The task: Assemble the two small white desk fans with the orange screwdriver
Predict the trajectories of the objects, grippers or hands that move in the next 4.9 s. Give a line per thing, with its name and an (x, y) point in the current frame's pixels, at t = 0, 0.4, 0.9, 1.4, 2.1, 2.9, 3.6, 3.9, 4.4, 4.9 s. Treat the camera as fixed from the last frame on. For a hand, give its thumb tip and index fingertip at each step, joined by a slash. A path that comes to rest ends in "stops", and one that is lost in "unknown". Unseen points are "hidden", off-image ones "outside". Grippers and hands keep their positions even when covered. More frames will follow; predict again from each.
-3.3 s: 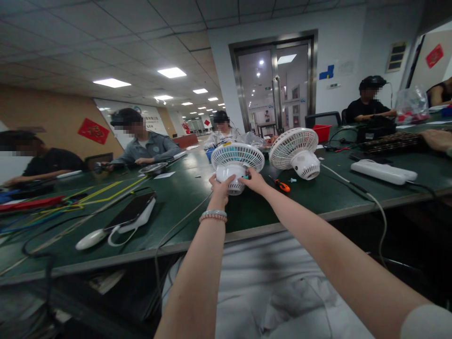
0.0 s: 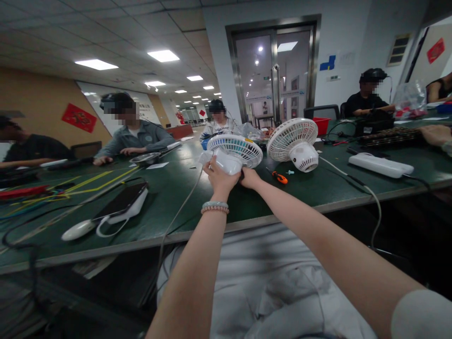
white desk fan with blue blades: (232, 155) (229, 155) (228, 157) (228, 156) (217, 155) (213, 156) stops
all-white desk fan: (295, 144) (295, 144) (295, 144) (295, 144) (295, 144) (288, 140) stops
orange and black screwdriver: (280, 177) (280, 177) (280, 177) (280, 177) (280, 177) (265, 163) (253, 161) (251, 157) (246, 154) (246, 154)
left hand: (239, 173)/(216, 157) (237, 173)/(212, 158) (235, 171)/(208, 161) (234, 167)/(208, 163) (228, 164)/(212, 157) (276, 179)/(277, 177) (268, 183)/(268, 178) (270, 181)/(265, 178) (272, 171)/(273, 166) (281, 171)/(283, 164)
right hand: (240, 180)/(239, 174) (238, 182)/(237, 174) (241, 183)/(240, 178) (242, 183)/(239, 178) (243, 168)/(238, 165) (291, 156)/(289, 156) (289, 161)/(281, 157) stops

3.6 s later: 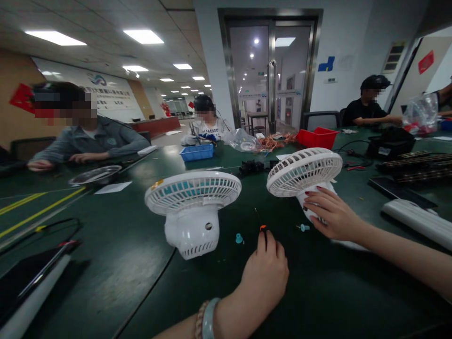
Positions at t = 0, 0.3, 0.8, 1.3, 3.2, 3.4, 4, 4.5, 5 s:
orange and black screwdriver: (263, 230) (259, 228) (250, 234) stops
small blue plastic knob: (304, 228) (304, 228) (304, 228) (304, 228) (304, 228) (304, 228) hidden hidden (303, 210)
left hand: (285, 260)/(281, 243) (287, 255)/(276, 240) (290, 237)/(289, 221) (305, 238)/(304, 220) unknown
right hand: (314, 218)/(302, 210) (314, 215)/(304, 209) (317, 217)/(306, 209) (316, 218)/(306, 210) (313, 218)/(305, 204) (313, 218)/(305, 204) (314, 217)/(305, 208) (314, 217)/(307, 203) (322, 219)/(310, 205)

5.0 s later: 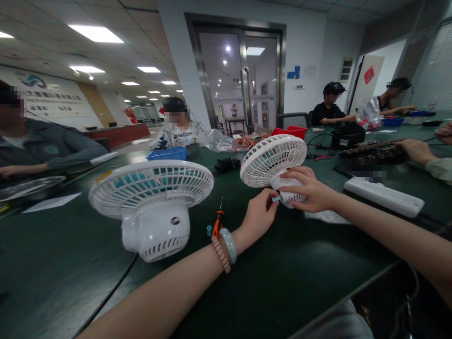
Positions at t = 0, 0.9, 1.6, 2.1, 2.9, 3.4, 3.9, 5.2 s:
left hand: (278, 202)/(279, 198) (283, 220)/(290, 220) (290, 219)/(287, 222) (293, 222)/(290, 226) unknown
right hand: (293, 204)/(281, 191) (243, 308)/(213, 269) (237, 287)/(221, 254) (242, 282)/(230, 260) (249, 275)/(235, 253) (274, 193)/(279, 195) (282, 178)/(290, 185) (280, 179)/(285, 184)

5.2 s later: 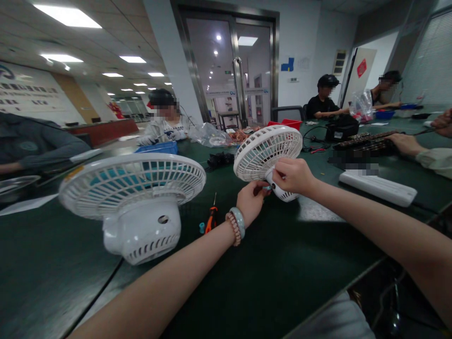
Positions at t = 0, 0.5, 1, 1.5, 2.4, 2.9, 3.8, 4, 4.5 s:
left hand: (267, 191)/(269, 186) (267, 191)/(268, 187) (268, 192)/(270, 184) (267, 192)/(272, 187) (269, 192)/(271, 186) (272, 192)/(271, 186) (272, 191)/(271, 186) (272, 191)/(272, 186) (265, 201)/(267, 191)
right hand: (274, 173)/(280, 178) (275, 172)/(279, 178) (274, 173)/(280, 178) (274, 174)/(278, 178) (273, 176)/(277, 178) (273, 176)/(277, 179) (273, 181)/(277, 183) (277, 186)/(276, 185) (272, 191)/(272, 185)

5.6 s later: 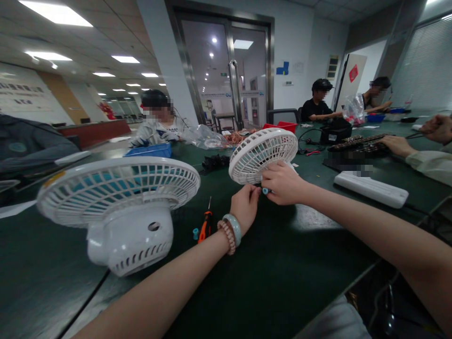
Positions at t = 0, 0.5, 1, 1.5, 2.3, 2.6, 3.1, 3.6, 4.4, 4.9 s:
orange and black screwdriver: (206, 226) (206, 226) (206, 226) (206, 226) (206, 226) (206, 226) (206, 226) (206, 226) (209, 230) (222, 231)

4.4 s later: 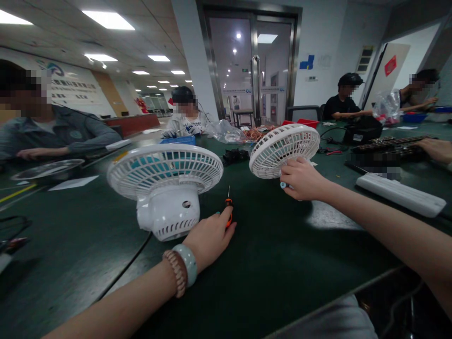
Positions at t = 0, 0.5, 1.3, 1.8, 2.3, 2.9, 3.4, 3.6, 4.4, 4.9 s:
orange and black screwdriver: (229, 212) (242, 212) (237, 195) (240, 194) stops
left hand: (235, 224)/(233, 212) (239, 232)/(248, 220) (223, 192)/(229, 192) (225, 191)/(231, 189) (227, 191)/(232, 189) (226, 190)/(232, 189) (230, 193)/(233, 190) (231, 194)/(232, 190) (233, 194)/(235, 189) (236, 203)/(237, 191)

